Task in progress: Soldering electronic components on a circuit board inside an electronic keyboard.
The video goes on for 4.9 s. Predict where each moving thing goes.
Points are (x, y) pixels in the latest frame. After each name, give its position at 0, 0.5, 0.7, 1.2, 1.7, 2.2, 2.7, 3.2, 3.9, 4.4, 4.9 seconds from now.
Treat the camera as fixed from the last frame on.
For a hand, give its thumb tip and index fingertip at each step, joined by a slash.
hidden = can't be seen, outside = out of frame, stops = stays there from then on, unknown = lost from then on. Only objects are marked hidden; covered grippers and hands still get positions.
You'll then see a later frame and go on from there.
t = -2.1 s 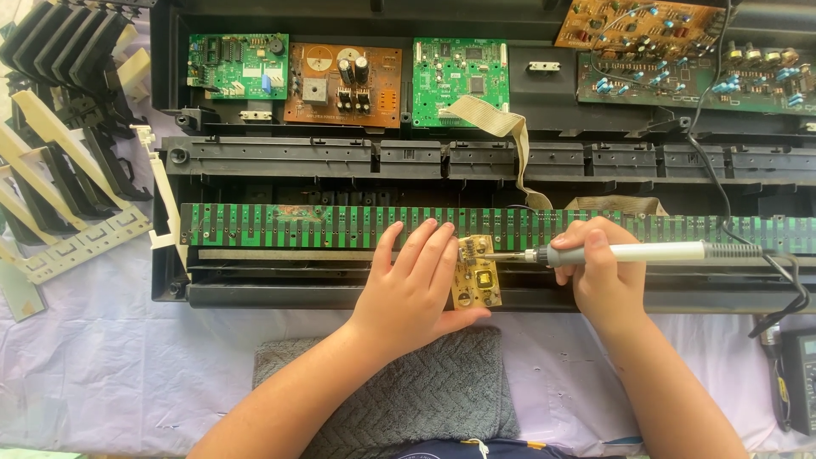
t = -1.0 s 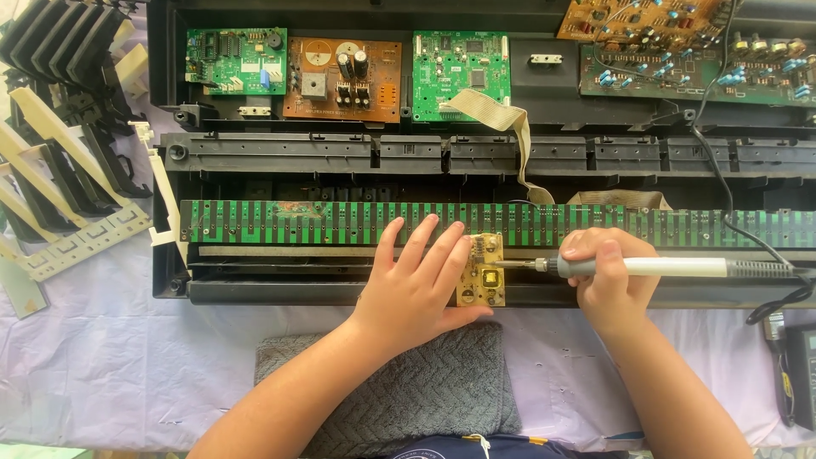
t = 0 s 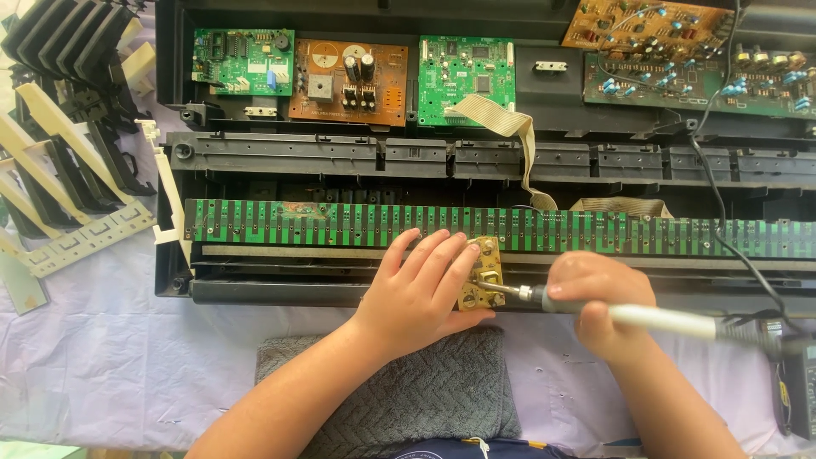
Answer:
white and grey soldering iron: (625, 314) (587, 367) (582, 360) (601, 369) (605, 376) (623, 364) (628, 363) (639, 358) (668, 328) (631, 383) (634, 395)
left hand: (491, 309)/(476, 246) (490, 309)/(465, 245) (498, 310)/(466, 246) (494, 310)/(466, 246) (493, 313)/(468, 250) (495, 318)/(470, 252) (479, 313)/(478, 252) (491, 320)/(479, 253) (488, 311)/(488, 259) (487, 316)/(487, 260) (493, 321)/(485, 272)
right hand: (597, 311)/(546, 297) (553, 361)/(526, 333) (555, 357)/(528, 325) (572, 354)/(540, 335) (576, 349)/(542, 340) (598, 334)/(559, 326) (605, 331)/(569, 329) (615, 324)/(576, 326) (646, 293)/(594, 303) (589, 355)/(561, 336) (603, 369)/(572, 351)

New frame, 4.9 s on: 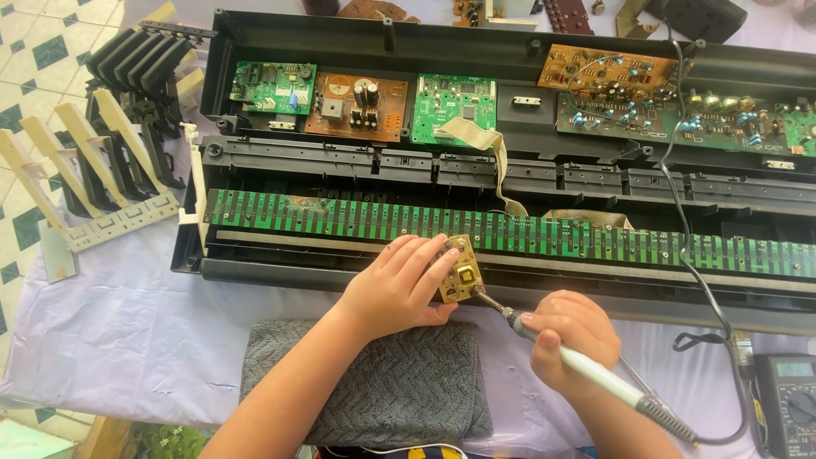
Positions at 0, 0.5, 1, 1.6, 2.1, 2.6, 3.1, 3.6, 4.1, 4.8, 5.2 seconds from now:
white and grey soldering iron: (575, 360) (577, 364) (542, 380) (528, 382) (532, 386) (551, 374) (582, 339) (594, 324) (608, 326) (617, 321) (594, 330)
left hand: (461, 304)/(454, 255) (461, 304)/(454, 253) (460, 301)/(449, 248) (463, 305)/(447, 248) (465, 304)/(447, 248) (461, 303)/(447, 248) (455, 302)/(449, 253) (452, 300)/(453, 258) (450, 299)/(463, 267) (444, 295)/(476, 280) (447, 301)/(472, 271)
right hand: (546, 332)/(526, 326) (550, 340)/(526, 328) (517, 360)/(508, 337) (505, 364)/(500, 340) (508, 361)/(504, 341) (527, 352)/(519, 334) (559, 312)/(536, 309) (572, 297)/(542, 299) (585, 306)/(553, 302) (598, 295)/(554, 301) (567, 307)/(537, 303)

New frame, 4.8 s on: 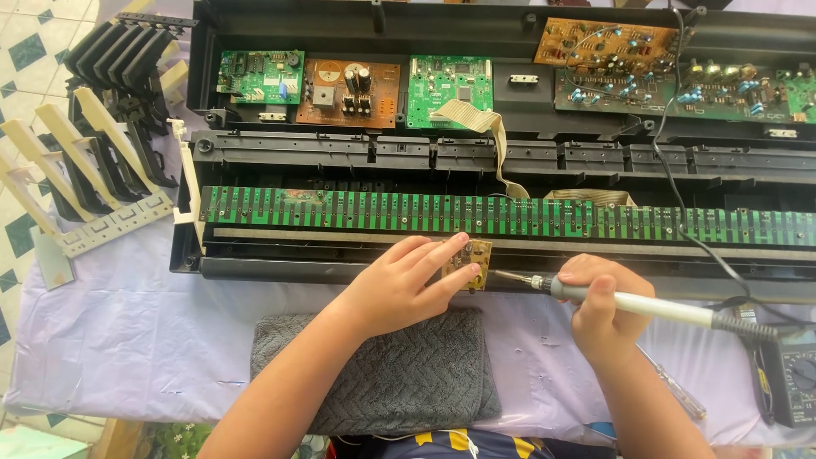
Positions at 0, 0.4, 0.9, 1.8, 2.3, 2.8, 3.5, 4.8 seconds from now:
white and grey soldering iron: (625, 302) (602, 312) (598, 314) (601, 306) (609, 304) (579, 329) (556, 340) (559, 345)
left hand: (448, 284)/(480, 267) (452, 289)/(476, 258) (452, 291)/(473, 251) (451, 292)/(473, 248) (453, 293)/(474, 249) (453, 293)/(473, 246) stops
right hand: (606, 277)/(560, 285) (575, 291)/(543, 288) (572, 294)/(541, 288) (572, 292)/(538, 283) (587, 286)/(551, 281) (549, 316)/(530, 290) (522, 318)/(513, 299) (521, 324)/(512, 302)

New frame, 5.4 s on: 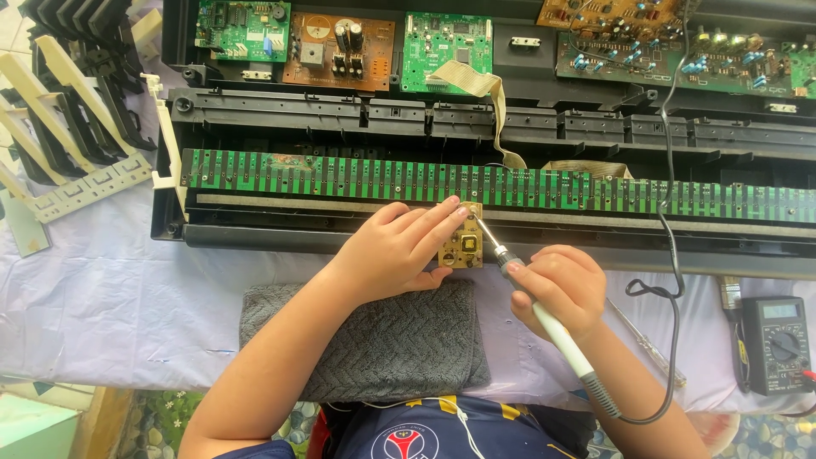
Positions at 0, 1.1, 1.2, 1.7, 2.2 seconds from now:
white and grey soldering iron: (546, 319) (604, 287) (607, 284) (615, 275) (606, 277)
left hand: (446, 265)/(465, 211) (449, 265)/(470, 221) (449, 264)/(471, 223) (451, 264)/(475, 231) (449, 256)/(467, 225)
right hand: (511, 293)/(507, 273) (590, 262)/(555, 255) (595, 260)/(558, 253) (603, 248)/(562, 246) (585, 244)/(553, 249)

